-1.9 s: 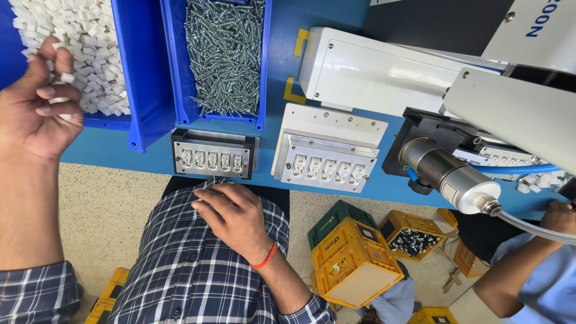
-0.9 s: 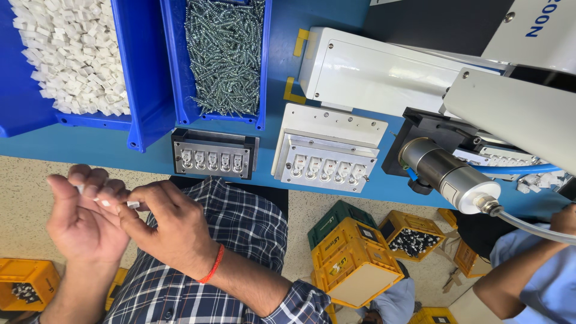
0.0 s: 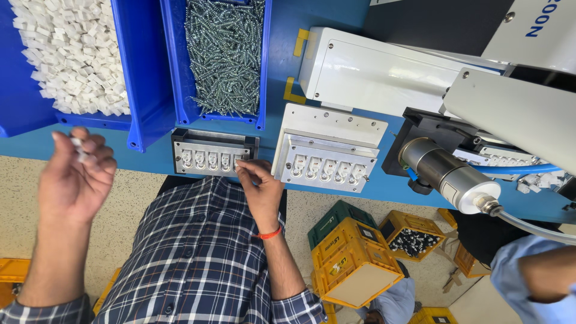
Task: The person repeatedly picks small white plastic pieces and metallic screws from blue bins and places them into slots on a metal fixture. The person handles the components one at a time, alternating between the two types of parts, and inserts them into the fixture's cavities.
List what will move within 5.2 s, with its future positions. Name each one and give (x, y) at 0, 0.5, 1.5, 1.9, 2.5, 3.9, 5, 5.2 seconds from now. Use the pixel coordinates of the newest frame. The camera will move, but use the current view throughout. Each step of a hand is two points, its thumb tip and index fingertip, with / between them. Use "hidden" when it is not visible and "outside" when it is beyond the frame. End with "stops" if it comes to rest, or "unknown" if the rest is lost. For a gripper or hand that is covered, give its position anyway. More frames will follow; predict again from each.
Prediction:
handful of small white plastic pieces: (79, 149) (147, 193) (185, 190) (171, 189) (164, 190) (156, 187) (166, 184) (162, 184)
left hand: (59, 138)/(78, 150) (140, 178)/(153, 182) (185, 177)/(203, 177) (172, 180)/(183, 176) (155, 174)/(172, 184) (155, 176)/(163, 173) (160, 181)/(174, 171) (160, 181)/(172, 173)
right hand: (239, 170)/(239, 162) (237, 165)/(238, 159) (207, 186)/(208, 180) (225, 166)/(224, 160) (225, 159)/(223, 155) (210, 164)/(209, 158) (199, 165)/(193, 158) (202, 162)/(198, 157)

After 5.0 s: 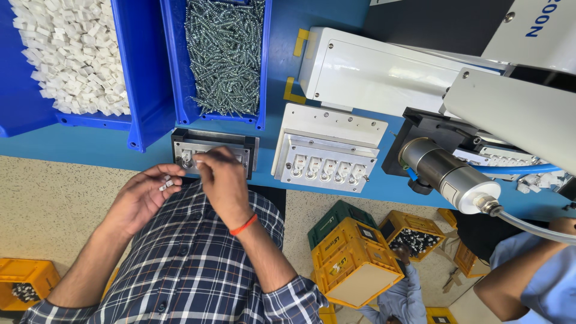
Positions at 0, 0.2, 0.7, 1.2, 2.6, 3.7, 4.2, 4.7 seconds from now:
handful of small white plastic pieces: (167, 184) (163, 184) (157, 185) (151, 185) hidden hidden hidden hidden
bunch of white plastic switch housings: (187, 157) (187, 157) (187, 157) (187, 157) (187, 157) (155, 162) (193, 163) (162, 169)
left hand: (161, 180)/(175, 170) (161, 180)/(173, 172) (151, 174)/(169, 167) (144, 174)/(166, 168) (46, 142)/(48, 107) (162, 180)/(162, 157) (200, 172)/(196, 157) (144, 159)/(165, 156)
right hand: (200, 165)/(194, 157) (203, 161)/(198, 156) (199, 160)/(198, 157) (166, 184)/(164, 169) (185, 162)/(182, 155) (208, 180)/(211, 163) (234, 175)/(237, 161) (176, 192)/(169, 175)

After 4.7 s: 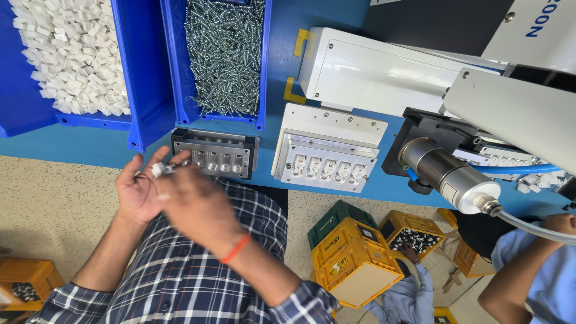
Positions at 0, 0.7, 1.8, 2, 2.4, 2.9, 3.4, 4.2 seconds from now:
five-slot metal fixture plate: (328, 168) (328, 168) (334, 169) (346, 188) (210, 184) (216, 160) stops
five-slot metal fixture plate: hidden hidden hidden hidden hidden (345, 189) (329, 169) (334, 170)
left hand: (142, 159)/(163, 156) (178, 162)/(170, 147) (331, 170)/(348, 149) (329, 186)/(349, 162) (212, 198)/(220, 162) (219, 177)/(225, 141) (218, 165)/(224, 137) (241, 185)/(237, 173)
right hand: (174, 192)/(168, 175) (259, 149)/(257, 125) (439, 197)/(445, 190) (434, 193)/(444, 181) (436, 181)/(445, 160) (334, 204)/(344, 166) (312, 192)/(317, 144) (479, 122)/(495, 116)

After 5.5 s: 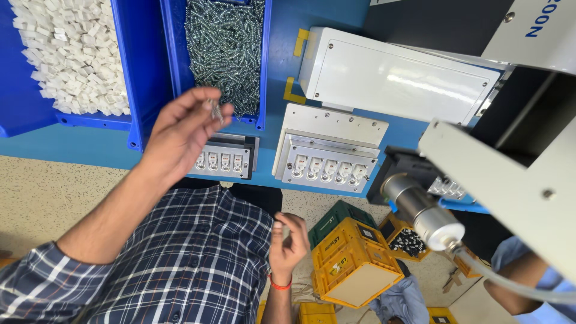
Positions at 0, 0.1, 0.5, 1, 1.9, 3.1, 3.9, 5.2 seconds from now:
bunch of metallic screws: (216, 111) (204, 132) (160, 205) (156, 201) (157, 210) (184, 192) (174, 190) (171, 201)
left hand: (208, 106)/(217, 96) (193, 124)/(202, 119) (146, 192)/(155, 201) (143, 193)/(164, 187) (177, 213)/(181, 202) (184, 191)/(192, 194) (179, 196)/(191, 179) (176, 207)/(177, 197)
right hand: (278, 221)/(279, 215) (263, 212)/(262, 204) (220, 94)/(217, 75) (201, 135)/(197, 129) (189, 226)/(191, 216) (219, 188)/(220, 178) (227, 175)/(227, 168) (183, 202)/(188, 198)

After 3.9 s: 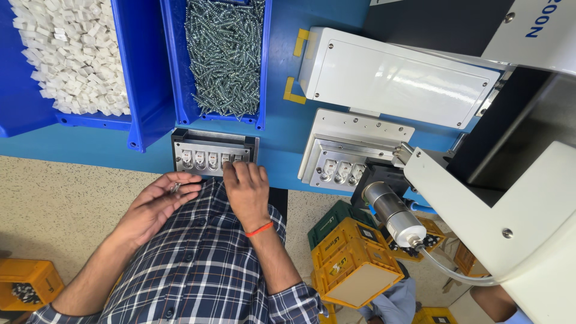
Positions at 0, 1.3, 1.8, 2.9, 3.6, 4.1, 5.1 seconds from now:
bunch of metallic screws: (175, 187) (171, 198) (173, 203) (166, 213) (164, 207) (145, 178) (189, 183)
left hand: (179, 193)/(191, 176) (176, 203)/(178, 194) (172, 207)/(176, 196) (165, 215)/(169, 207) (160, 213)/(164, 204) (143, 182)/(151, 171) (184, 189)/(197, 169)
right hand: (227, 172)/(227, 165) (183, 198)/(188, 194) (183, 202)/(183, 192) (176, 222)/(173, 215) (174, 227)/(168, 221) (208, 174)/(212, 169) (219, 165)/(221, 162)

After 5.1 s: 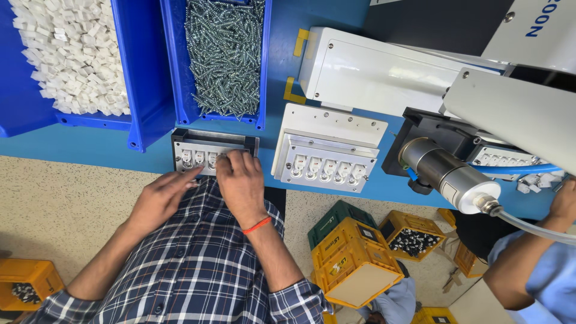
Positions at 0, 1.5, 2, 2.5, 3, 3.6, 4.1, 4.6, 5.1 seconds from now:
bunch of metallic screws: (191, 184) hidden (186, 179) (171, 170) (171, 178) (157, 172) (157, 175) (157, 183) hidden
left hand: (186, 189)/(198, 169) (186, 189)/(205, 166) (186, 185)/(193, 176) (172, 175)/(175, 166) (170, 184)/(172, 175) (154, 173)/(160, 169) (153, 178)/(160, 173) (156, 185)/(161, 181) (117, 100)/(94, 75)
right hand: (220, 165)/(222, 162) (213, 167)/(216, 162) (209, 172)/(207, 167) (195, 183)/(196, 174) (200, 170)/(197, 160) (188, 177)/(186, 171) (188, 169)/(189, 167) (170, 191)/(163, 176) (201, 168)/(219, 143)

